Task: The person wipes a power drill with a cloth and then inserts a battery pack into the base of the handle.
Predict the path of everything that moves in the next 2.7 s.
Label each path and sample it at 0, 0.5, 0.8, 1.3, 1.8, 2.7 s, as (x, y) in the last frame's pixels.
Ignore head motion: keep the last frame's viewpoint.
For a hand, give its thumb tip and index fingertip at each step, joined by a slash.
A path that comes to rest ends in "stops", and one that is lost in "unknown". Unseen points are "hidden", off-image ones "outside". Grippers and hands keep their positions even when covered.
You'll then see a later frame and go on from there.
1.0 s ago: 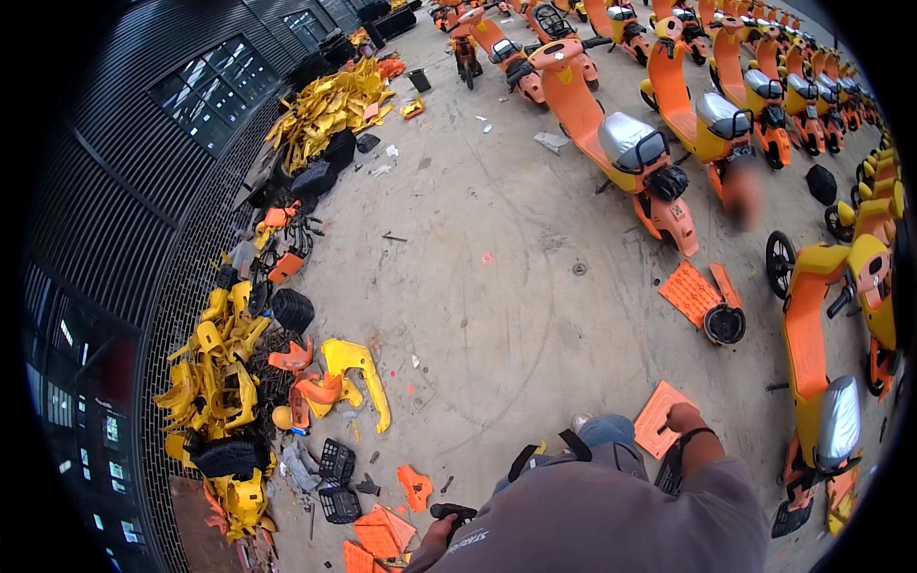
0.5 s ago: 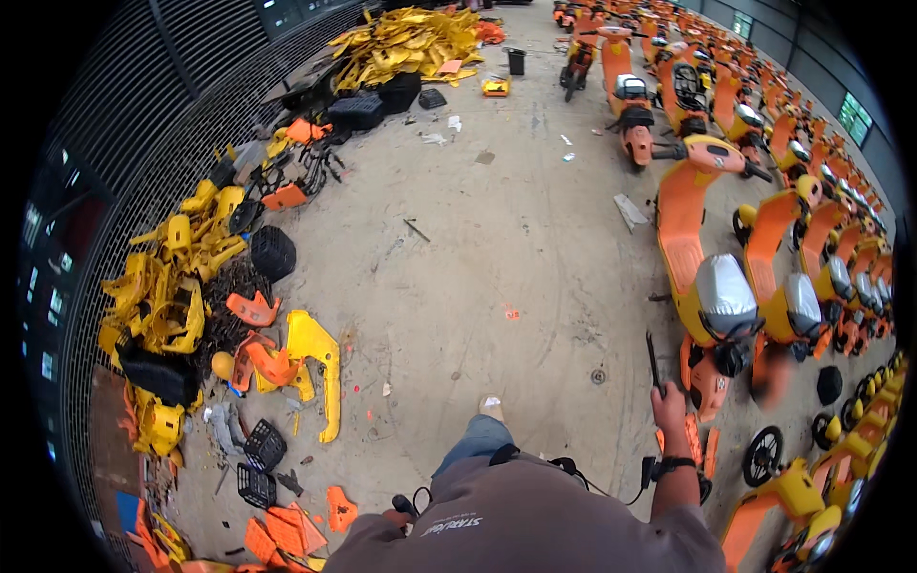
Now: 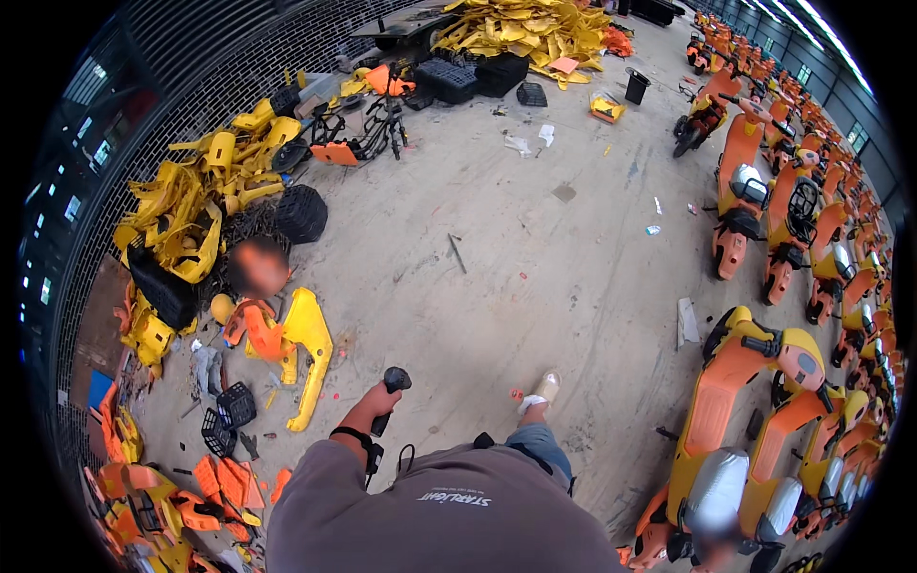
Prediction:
black and yellow power drill: (390, 393) (441, 328) (476, 244) (518, 136) (571, 114) (641, 63)
long black metal wrench: (675, 382) (693, 223) (668, 265) (692, 164) (698, 104) hidden
left hand: (400, 397)/(393, 393) (450, 330)/(448, 335) (473, 243)/(467, 252) (524, 138)/(518, 142) (577, 115)/(572, 120) (644, 62)/(642, 66)
right hand: (578, 523)/(581, 527) (697, 241)/(699, 249) (666, 272)/(669, 282) (654, 256)/(656, 266) (699, 108)/(703, 114) (686, 126)/(687, 131)

